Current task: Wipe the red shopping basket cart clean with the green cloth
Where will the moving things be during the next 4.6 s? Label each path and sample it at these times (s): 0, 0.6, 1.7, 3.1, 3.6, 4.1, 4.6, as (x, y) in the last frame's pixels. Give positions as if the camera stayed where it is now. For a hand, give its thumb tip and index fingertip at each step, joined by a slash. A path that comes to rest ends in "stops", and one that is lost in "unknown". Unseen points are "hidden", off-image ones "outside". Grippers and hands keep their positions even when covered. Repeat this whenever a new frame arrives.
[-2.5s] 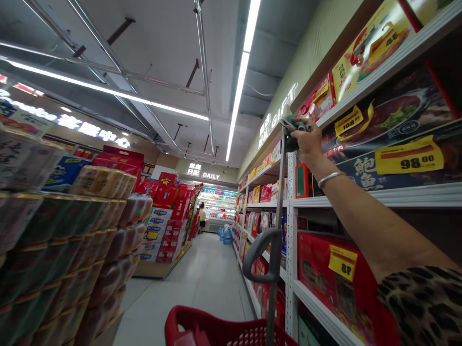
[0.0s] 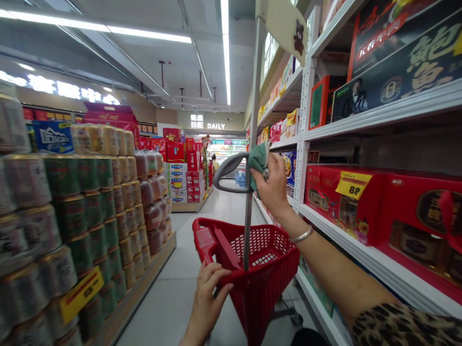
red shopping basket cart: (251, 262) (257, 263) (233, 272) (250, 269) (249, 269) (251, 268) (251, 273)
green cloth: (259, 161) (246, 238) (255, 263) (219, 315) (232, 338) (228, 303) outside
left hand: (225, 284)/(223, 277) (214, 280)/(214, 274) (167, 278)/(165, 280) (169, 265)/(186, 266) (176, 265)/(189, 268) (179, 266)/(192, 269) (179, 267)/(191, 272)
right hand: (248, 171)/(253, 154) (234, 248)/(243, 229) (252, 272)/(249, 257) (215, 325)/(204, 316) (227, 343)/(218, 340) (222, 315)/(212, 307) outside

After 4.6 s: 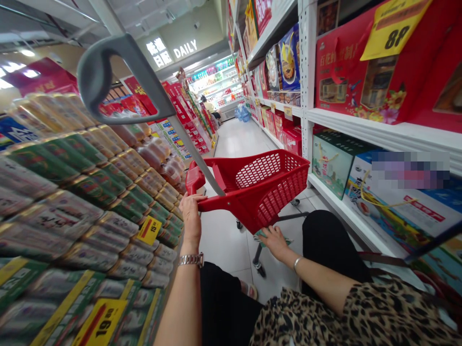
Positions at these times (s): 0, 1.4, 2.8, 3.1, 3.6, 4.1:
red shopping basket cart: (254, 189) hidden (239, 194) (243, 193) (241, 192) (241, 189)
green cloth: (263, 235) (263, 183) (286, 185) (294, 183) (253, 193) (221, 201)
right hand: (258, 238)/(253, 240) (262, 187)/(257, 185) (286, 196)/(282, 188) (295, 193)/(290, 185) (256, 203)/(250, 195) (226, 212)/(216, 206)

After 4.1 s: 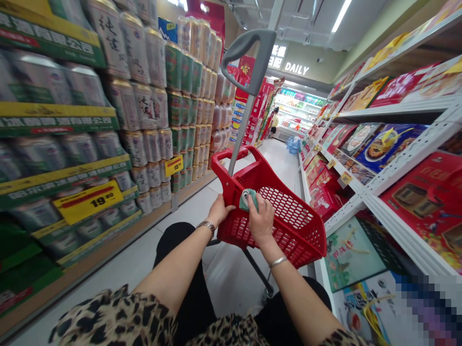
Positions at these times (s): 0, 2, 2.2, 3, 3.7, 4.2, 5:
green cloth: (248, 200) (241, 216) (260, 229) (297, 248) (249, 234) (292, 253) (302, 251)
right hand: (246, 211)/(240, 200) (236, 224)/(228, 218) (256, 237)/(248, 230) (293, 257)/(289, 243) (247, 240)/(240, 232) (293, 261)/(284, 250) (303, 259)/(292, 247)

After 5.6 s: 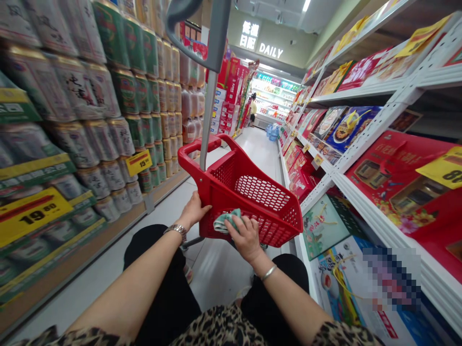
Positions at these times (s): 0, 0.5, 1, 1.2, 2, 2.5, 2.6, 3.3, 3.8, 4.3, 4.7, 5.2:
red shopping basket cart: (245, 197) (239, 195) (236, 188) (236, 184) (226, 183) (231, 190) (234, 192) (254, 204) (259, 210) (258, 211) (254, 212) (250, 210)
green cloth: (226, 222) (239, 205) (284, 219) (274, 214) (232, 226) (278, 225) (279, 226) (217, 246) (237, 274) (268, 271) (256, 259) (266, 250)
left hand: (204, 208)/(197, 198) (201, 204)/(194, 193) (201, 192)/(195, 184) (205, 190)/(194, 182) (221, 202)/(206, 192) (217, 203)/(211, 191) (218, 203)/(213, 191) (225, 199)/(227, 193) (231, 200)/(231, 198) (225, 198)/(224, 199) (215, 222)/(204, 213) (212, 228)/(204, 214)
right hand: (227, 229)/(218, 224) (240, 211)/(233, 202) (279, 224)/(275, 213) (271, 219)/(269, 215) (235, 233)/(228, 221) (279, 232)/(268, 221) (282, 234)/(270, 221) (211, 251)/(205, 246) (227, 284)/(224, 280) (268, 275)/(259, 263) (259, 269)/(251, 248) (269, 258)/(264, 237)

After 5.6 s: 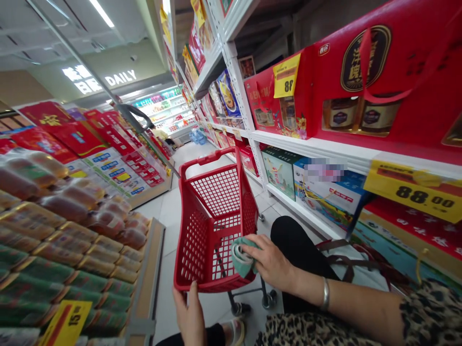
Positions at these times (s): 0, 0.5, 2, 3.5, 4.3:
green cloth: (244, 257) (227, 276) (239, 176) (234, 245) (239, 165)
left hand: (187, 280)/(174, 278) (187, 284)/(167, 283) (181, 281)/(164, 281) (177, 287)/(159, 290) (174, 290)/(158, 294)
right hand: (250, 258)/(231, 249) (231, 279)/(215, 272) (239, 177)/(232, 174) (242, 244)/(226, 238) (242, 168)/(235, 164)

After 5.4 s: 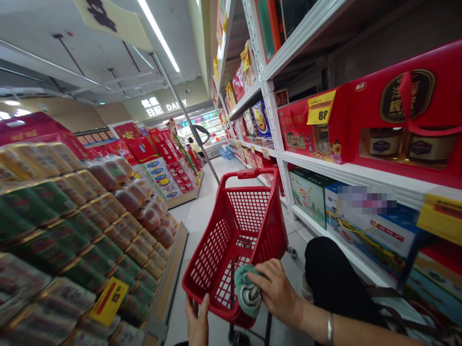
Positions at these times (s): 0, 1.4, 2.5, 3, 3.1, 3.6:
green cloth: (248, 289) (283, 203) (256, 337) (280, 241) (283, 225) (277, 207)
right hand: (253, 285)/(241, 279) (284, 210)/(280, 203) (256, 327)/(247, 323) (281, 239)/(274, 237) (284, 226)/(278, 223) (278, 212)/(272, 206)

